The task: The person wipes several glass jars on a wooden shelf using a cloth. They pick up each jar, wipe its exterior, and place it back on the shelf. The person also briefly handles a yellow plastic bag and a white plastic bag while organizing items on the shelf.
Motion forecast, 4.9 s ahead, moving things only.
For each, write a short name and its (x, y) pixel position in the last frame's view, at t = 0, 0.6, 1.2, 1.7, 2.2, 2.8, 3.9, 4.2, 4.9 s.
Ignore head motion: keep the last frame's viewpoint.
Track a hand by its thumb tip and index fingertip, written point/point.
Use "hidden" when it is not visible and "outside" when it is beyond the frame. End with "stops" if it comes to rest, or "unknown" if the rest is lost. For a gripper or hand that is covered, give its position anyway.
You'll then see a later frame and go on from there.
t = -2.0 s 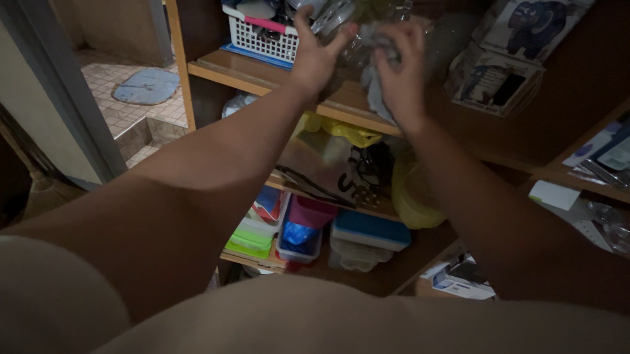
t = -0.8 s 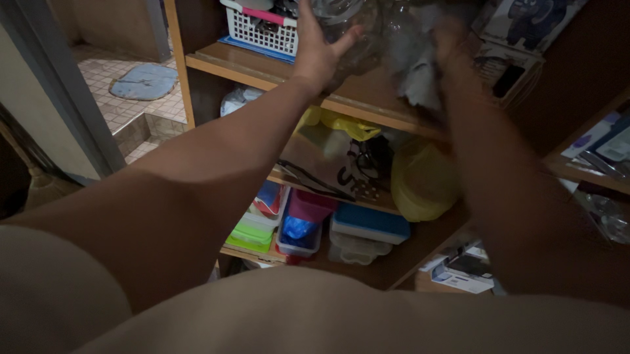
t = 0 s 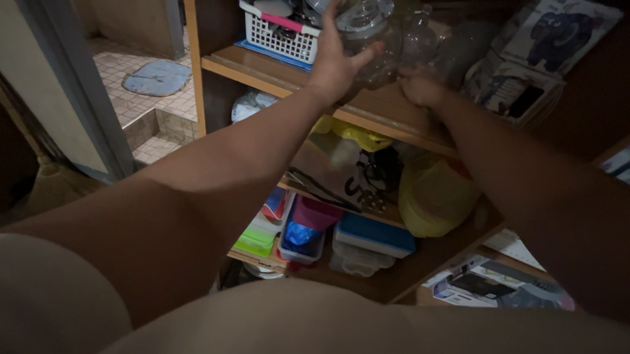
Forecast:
grey cleaning cloth: (434, 98) (432, 108) (445, 118) (476, 142) (456, 126) (546, 201) (620, 241) (539, 178) (567, 207)
left hand: (382, 50)/outside (383, 59)/(343, 4) (383, 57)/(343, 5) (381, 51)/(339, 3) (375, 48)/(335, 3) (371, 47)/(339, 12) (369, 51)/(343, 26) (368, 52)/(349, 26) (374, 51)/(342, 12)
right hand: (400, 79)/(394, 70) (414, 91)/(417, 81) (423, 86)/(434, 76) (457, 98)/(464, 83) (435, 95)/(434, 75) (518, 156)/(513, 138) (579, 201)/(580, 185) (527, 124)/(541, 114) (537, 157)/(536, 148)

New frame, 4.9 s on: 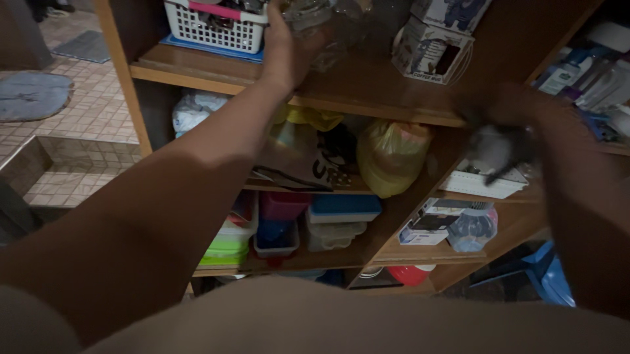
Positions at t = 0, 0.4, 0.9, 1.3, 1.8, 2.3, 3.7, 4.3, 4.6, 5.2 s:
grey cleaning cloth: (495, 143) (464, 120) (376, 113) (447, 121) (404, 80) hidden (413, 92) stops
small round glass jar with lid: (317, 31) (320, 33) (326, 35) (321, 36) (345, 42) (500, 67) (614, 213) (576, 188) (569, 185) hidden
left hand: (328, 33)/outside (334, 43)/outside (331, 49)/outside (326, 51)/outside (341, 56)/outside (495, 85)/(448, 14) (545, 183)/(540, 174) (575, 173)/(563, 160) (574, 176)/(558, 167) (582, 173)/(565, 164)
right hand: (470, 108)/(466, 100) (458, 99)/(457, 78) (350, 82)/(351, 74) (415, 91)/(407, 77) (397, 51)/(401, 33) (441, 116)/(519, 45) (600, 213)/outside (570, 190)/(584, 191) (569, 187)/(577, 187) (572, 176)/(570, 177)

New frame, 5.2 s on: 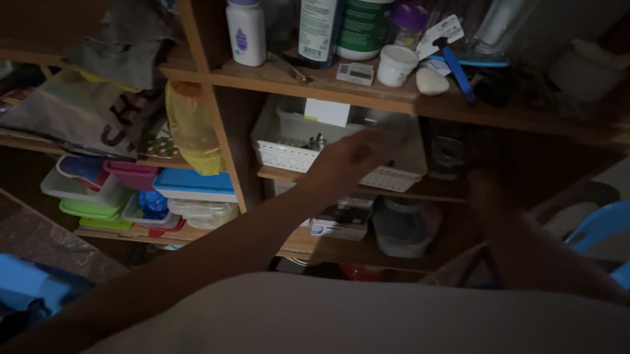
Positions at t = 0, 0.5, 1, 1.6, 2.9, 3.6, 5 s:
left hand: (383, 160)/(380, 144) (289, 137)/(292, 121) outside/(25, 50) outside outside outside outside
right hand: (484, 161)/(489, 163) (473, 159)/(458, 159) (303, 75)/(276, 46) (12, 10)/outside outside outside outside

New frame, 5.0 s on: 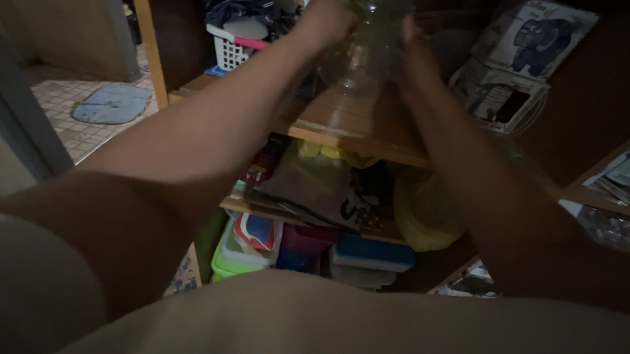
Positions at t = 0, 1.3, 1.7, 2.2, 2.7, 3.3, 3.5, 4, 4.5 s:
grey cleaning cloth: hidden (479, 153) (476, 130) (478, 118) (466, 120) (454, 152) (468, 160) (506, 173) (557, 261)
large clear jar: (364, 47) (432, 100) (436, 91) (429, 77) (422, 71) (422, 83) (421, 90) stops
left hand: (345, 26)/(346, 27) (443, 90)/(397, 37) (447, 82)/(398, 35) (438, 91)/(380, 14) (428, 84)/(370, 11) (381, 130)/(359, 59) (358, 142)/(339, 73) (265, 187)/(260, 169) (304, 253)/(297, 231)
right hand: (410, 18)/(395, 23) (454, 138)/(460, 108) (471, 108)/(465, 94) (487, 69)/(493, 25) (478, 89)/(487, 51) (439, 133)/(433, 121) (453, 140)/(445, 142) (498, 154)/(492, 140) (557, 239)/(544, 210)

